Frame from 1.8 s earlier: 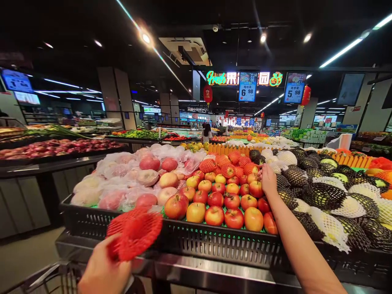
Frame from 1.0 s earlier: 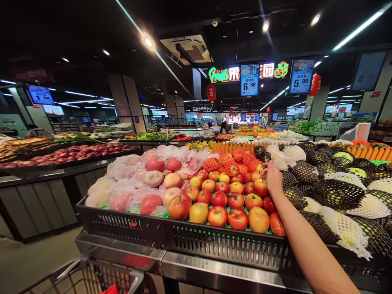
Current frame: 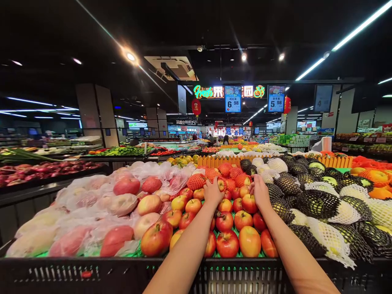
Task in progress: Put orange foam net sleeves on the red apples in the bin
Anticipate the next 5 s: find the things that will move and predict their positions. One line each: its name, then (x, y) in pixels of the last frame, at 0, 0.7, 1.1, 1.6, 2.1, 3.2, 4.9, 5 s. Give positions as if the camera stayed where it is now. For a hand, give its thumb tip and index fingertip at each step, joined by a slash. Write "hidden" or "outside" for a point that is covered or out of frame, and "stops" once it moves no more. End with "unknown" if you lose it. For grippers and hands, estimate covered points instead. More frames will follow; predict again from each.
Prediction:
orange foam net sleeve: (220, 184) (242, 184) (240, 180) (253, 182) (259, 182) (244, 191) hidden hidden
red-yellow apple: (220, 185) (239, 187) (233, 183) (235, 181) (230, 189) (225, 189) stops
left hand: (222, 193)/(216, 178) (235, 196)/(238, 178) (236, 192)/(233, 174) (243, 191)/(233, 174) (235, 195)/(228, 185) (233, 178)/(237, 182) unknown
right hand: (255, 176)/(250, 180) (243, 184)/(243, 175) (244, 181)/(248, 180) (260, 175)/(263, 179) (265, 173)/(267, 179) (247, 178)/(250, 182) (256, 177)/(254, 185) (256, 177)/(254, 185)

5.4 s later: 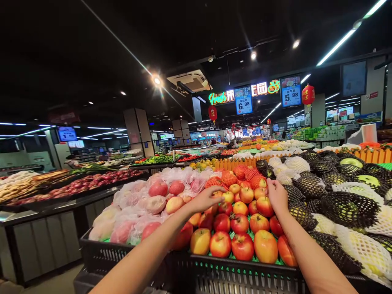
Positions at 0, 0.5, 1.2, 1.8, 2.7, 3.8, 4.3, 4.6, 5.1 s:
orange foam net sleeve: hidden (215, 179) (251, 178) (259, 183) (265, 178) (189, 193) (115, 290) outside hidden
red apple with dark blemish: hidden (216, 181) (252, 182) (248, 188) (247, 202) stops
left hand: (222, 199)/(226, 193) (218, 189)/(216, 178) (260, 188)/(249, 172) (259, 191)/(248, 181) (253, 209)/(245, 194) (182, 206)/(180, 199) unknown
right hand: (268, 178)/(268, 188) (265, 177)/(265, 187) (262, 177)/(262, 179) (266, 176)/(268, 181) (277, 174)/(278, 179) (258, 185)/(261, 188) (261, 187)/(264, 188) stops

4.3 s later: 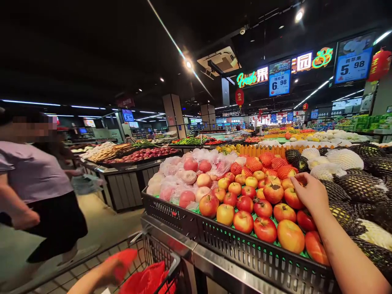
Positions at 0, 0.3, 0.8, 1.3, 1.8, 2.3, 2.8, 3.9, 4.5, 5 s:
orange foam net sleeve: (165, 231) (120, 281) hidden hidden hidden hidden hidden hidden hidden hidden
orange foam net sleeve: hidden hidden hidden hidden hidden (257, 157) (285, 174) (287, 172) (296, 172) (296, 175)
yellow-red apple: hidden hidden hidden hidden hidden (255, 159) (283, 177) (279, 181) (267, 170) (260, 174)
right hand: (291, 178)/(295, 180) (293, 177)/(295, 179) (295, 176)/(295, 177) (295, 175)/(295, 172) (292, 176)/(293, 173) (295, 173)/(293, 173) (301, 168)/(294, 172) (302, 168)/(301, 176) (319, 167)/(316, 177) (312, 167)/(311, 176)

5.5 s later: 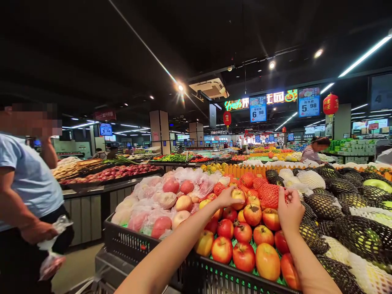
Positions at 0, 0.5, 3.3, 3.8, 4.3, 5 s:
left hand: (244, 202)/(238, 190) (245, 205)/(241, 190) (221, 190)/(224, 183) unknown
right hand: (281, 188)/(284, 196) (280, 187)/(282, 196) (269, 191)/(275, 195) (265, 188)/(271, 195) (263, 190)/(268, 196) (263, 186)/(266, 176)

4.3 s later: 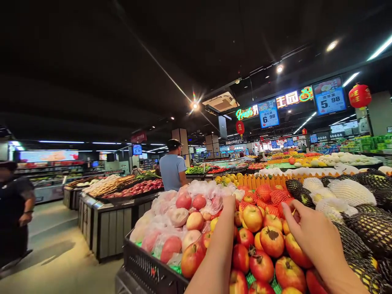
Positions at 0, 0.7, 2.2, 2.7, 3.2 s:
orange foam net sleeve: hidden (273, 205) (285, 201) stops
dark red apple: hidden (263, 210) (236, 215) stops
right hand: (284, 208)/(291, 216) (280, 205)/(284, 191) (288, 200)/(293, 203) stops

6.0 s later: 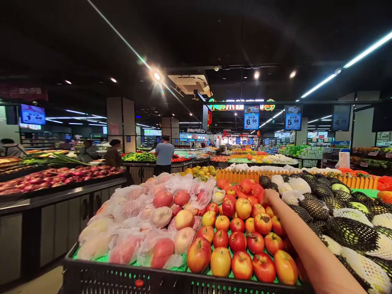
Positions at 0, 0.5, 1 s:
apple in orange foam net: hidden (298, 215) outside

